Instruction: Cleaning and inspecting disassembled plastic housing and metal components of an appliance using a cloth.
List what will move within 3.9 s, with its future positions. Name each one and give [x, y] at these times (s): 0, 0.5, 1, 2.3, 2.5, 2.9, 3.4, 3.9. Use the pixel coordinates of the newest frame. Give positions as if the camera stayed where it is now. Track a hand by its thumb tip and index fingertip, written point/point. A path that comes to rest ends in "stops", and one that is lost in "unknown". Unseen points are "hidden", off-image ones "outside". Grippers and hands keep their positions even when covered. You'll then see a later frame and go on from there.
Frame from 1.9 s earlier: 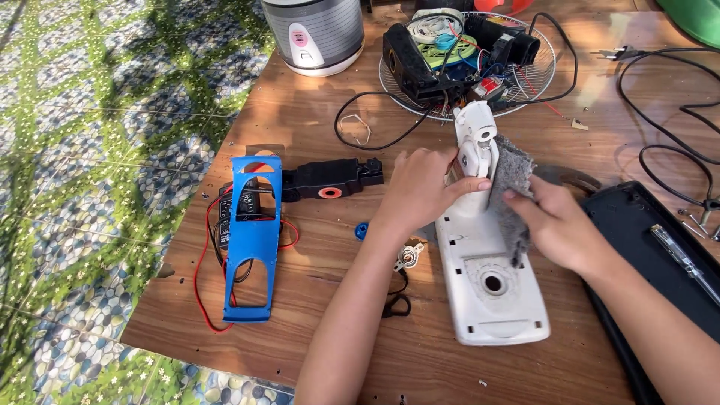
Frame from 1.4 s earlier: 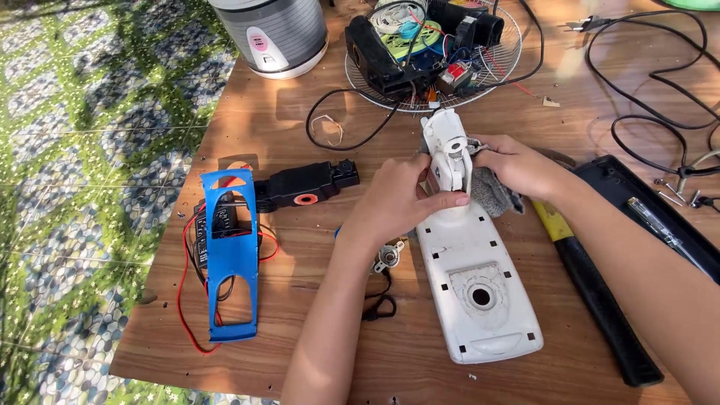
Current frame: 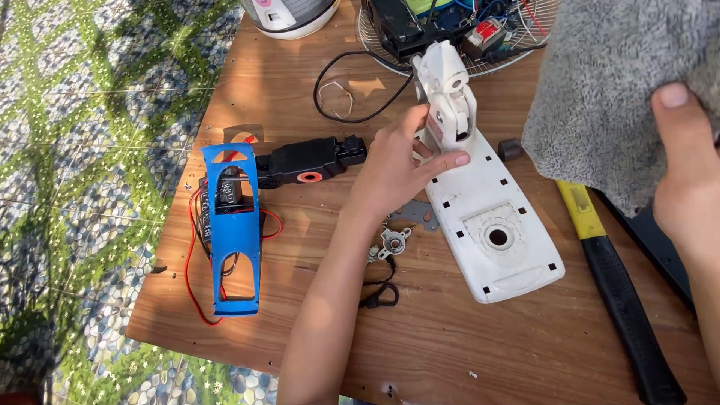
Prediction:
grey metal plate with keyholes: [414, 214] [414, 214] [417, 221] [401, 199] [403, 206] stops
left hand: [462, 154]/[442, 121] [416, 194]/[414, 189] [408, 232]/[404, 210] [386, 186]/[399, 181] [360, 178]/[369, 166] [365, 195]/[370, 183] [363, 217]/[361, 216] [381, 214]/[381, 221]

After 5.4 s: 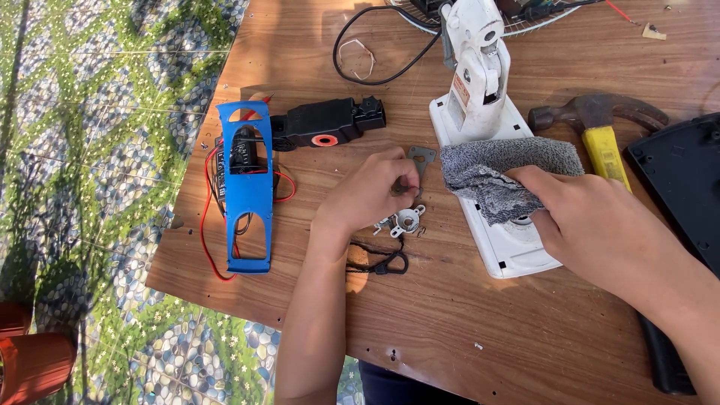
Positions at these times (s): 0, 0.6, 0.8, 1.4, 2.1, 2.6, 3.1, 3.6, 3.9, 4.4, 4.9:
grey metal plate with keyholes: [419, 166] [416, 168] [416, 168] [411, 168] [413, 166] [412, 165] [410, 164] [411, 166] [410, 167] [404, 165] [403, 163]
left hand: [411, 197]/[413, 196] [412, 172]/[416, 174] [416, 171]/[421, 170] [397, 164]/[405, 164] [413, 185]/[420, 187] [414, 186]/[418, 190] [415, 182]/[416, 187] [422, 186]/[426, 175] [420, 191]/[418, 175] [409, 192]/[396, 128] [411, 189]/[401, 137]

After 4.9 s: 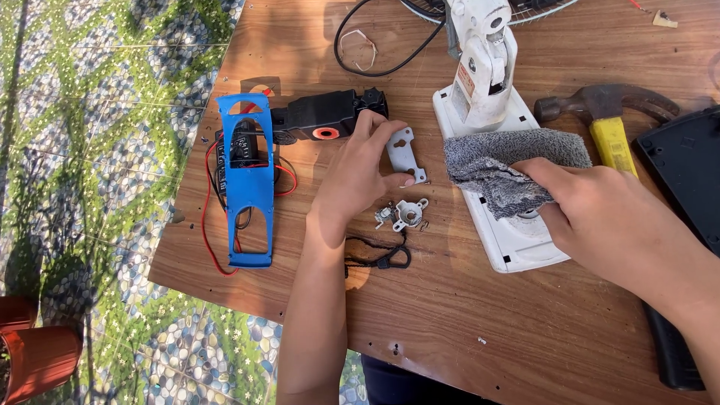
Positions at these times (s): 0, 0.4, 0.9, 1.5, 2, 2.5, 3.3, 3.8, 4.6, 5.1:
grey cloth: [510, 166] [512, 181] [517, 196] stops
grey metal plate with keyholes: [405, 155] [398, 150] [493, 172] [480, 189] [483, 185] [484, 191] [482, 202] [480, 203] [492, 206] [488, 207]
small metal screw: hidden hidden hidden hidden [427, 162] [439, 186] [447, 213] [446, 209] [462, 230] [458, 228]
left hand: [413, 182]/[403, 129] [391, 139]/[394, 134] [438, 157]/[428, 148] [391, 201]/[388, 207] [435, 174]/[428, 157] [449, 197]/[449, 187] [415, 211]/[413, 190] [443, 195]/[445, 184] [412, 188]/[406, 189] [411, 181]/[408, 181]
right hand: [556, 206]/[523, 174] [536, 242]/[509, 177] [499, 194]/[500, 175] [497, 189]/[524, 215] [500, 177]/[510, 211] [499, 180]/[511, 210] [496, 187]/[519, 216] [495, 188]/[517, 217] [490, 185]/[519, 215] [503, 182]/[513, 210]

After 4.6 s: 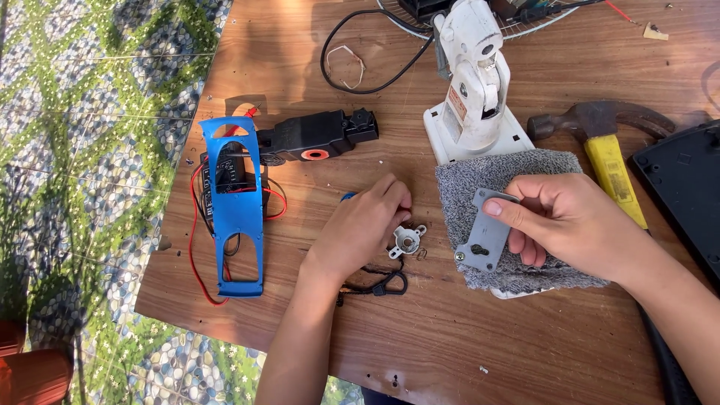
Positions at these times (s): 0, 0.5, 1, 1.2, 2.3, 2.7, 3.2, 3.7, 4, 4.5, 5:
grey metal plate with keyholes: [489, 231] [485, 231] [481, 243] [482, 243] [483, 247] stops
small metal screw: [460, 256] [455, 253] [458, 271] [459, 270] [462, 277] [467, 282] stops
left hand: [406, 211]/[400, 212] [405, 204]/[401, 204] [460, 219]/[460, 217] [460, 211]/[460, 205] [471, 220]/[476, 209] [471, 222]/[472, 213] [469, 226]/[470, 218] [462, 225]/[471, 213] [459, 222]/[470, 219] [471, 222]/[471, 220] [463, 214]/[472, 214]
right hand: [487, 209]/[519, 241] [500, 205]/[511, 235] [492, 220]/[503, 246] [491, 221]/[511, 245] [489, 225]/[501, 249] stops

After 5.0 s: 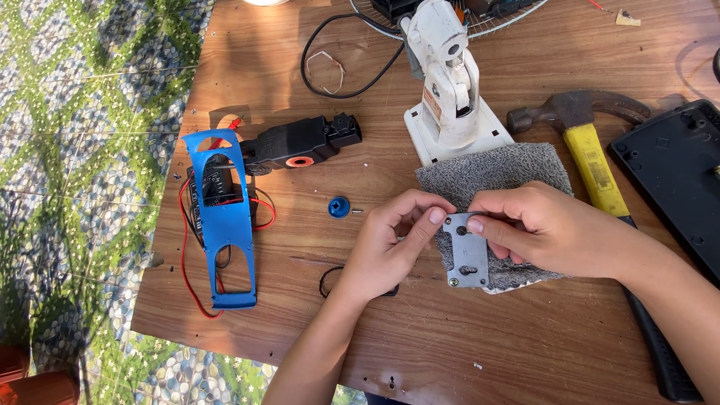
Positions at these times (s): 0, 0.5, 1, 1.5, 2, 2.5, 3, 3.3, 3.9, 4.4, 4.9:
grey metal plate with keyholes: [468, 250] [468, 250] [469, 249] [469, 250] [469, 250] [468, 249] [483, 242] [483, 242] [471, 242] [459, 228] [463, 222]
small metal screw: [454, 282] [454, 283] [456, 282] [455, 281] [456, 280] [455, 280] [471, 279] [470, 278] [455, 276] [439, 258] [444, 262]
small metal screw: [448, 222] [448, 220] [449, 218] [451, 219] [452, 219] [450, 219] [459, 210] [461, 209] [455, 208] [449, 194] [451, 191]
small metal screw: hidden hidden hidden hidden hidden hidden [373, 231] [384, 233] [410, 238] [439, 243] [459, 255]
left hand: [443, 213]/[453, 212] [444, 216]/[454, 208] [445, 218]/[453, 209] [447, 220]/[454, 211] [449, 220]/[455, 215] [446, 221]/[452, 213] [367, 222]/[369, 215] [390, 259]/[383, 223] [394, 225]/[391, 225] [433, 243]/[434, 235] [441, 246]/[453, 259]
right hand: [470, 228]/[487, 250] [470, 229]/[488, 251] [469, 229]/[487, 251] [471, 228]/[486, 252] [471, 229]/[488, 252] [471, 227]/[490, 251] [482, 210]/[493, 241] [487, 210]/[493, 239] [481, 213]/[490, 246] [477, 203]/[481, 236] [476, 201]/[486, 235]

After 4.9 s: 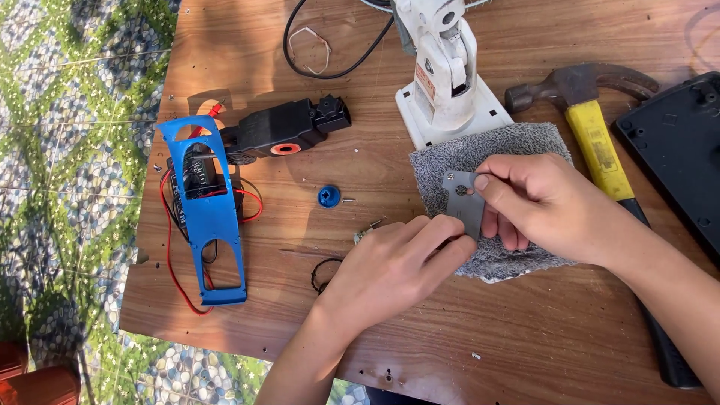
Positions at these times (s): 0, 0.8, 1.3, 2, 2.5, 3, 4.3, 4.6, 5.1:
grey metal plate with keyholes: [464, 208] [469, 221] [481, 212] [464, 234] [467, 240] [470, 246] [474, 250] [475, 245] [443, 194]
small metal screw: [444, 251] [453, 258] [479, 253] [481, 267] [492, 269] [497, 274] [512, 271] [515, 265] [482, 203]
small metal screw: [450, 175] [450, 186] [450, 182] [424, 220] [425, 236] [428, 244] [433, 259] [434, 255] [398, 212]
small metal screw: [460, 245] [485, 258] [508, 242] [502, 246] [507, 243] [510, 247] [520, 248] [506, 223] [479, 176]
small metal screw: hidden hidden hidden hidden hidden [441, 222] [435, 228] [436, 225] [399, 189]
left hand: [440, 235]/[454, 249] [367, 205]/[369, 214] [370, 229]/[364, 227] [375, 230]/[362, 220] [377, 214]/[373, 211] [434, 223]/[440, 217] [426, 219]/[441, 214] [450, 275]/[453, 211] [412, 220]/[393, 162]
right hand: [477, 186]/[488, 221] [478, 190]/[487, 227] [478, 181]/[485, 211] [472, 217]/[472, 233] [468, 223]/[470, 240] [464, 227]/[469, 248] [465, 229]/[464, 247] [466, 221]/[458, 240] [514, 153]/[469, 186]

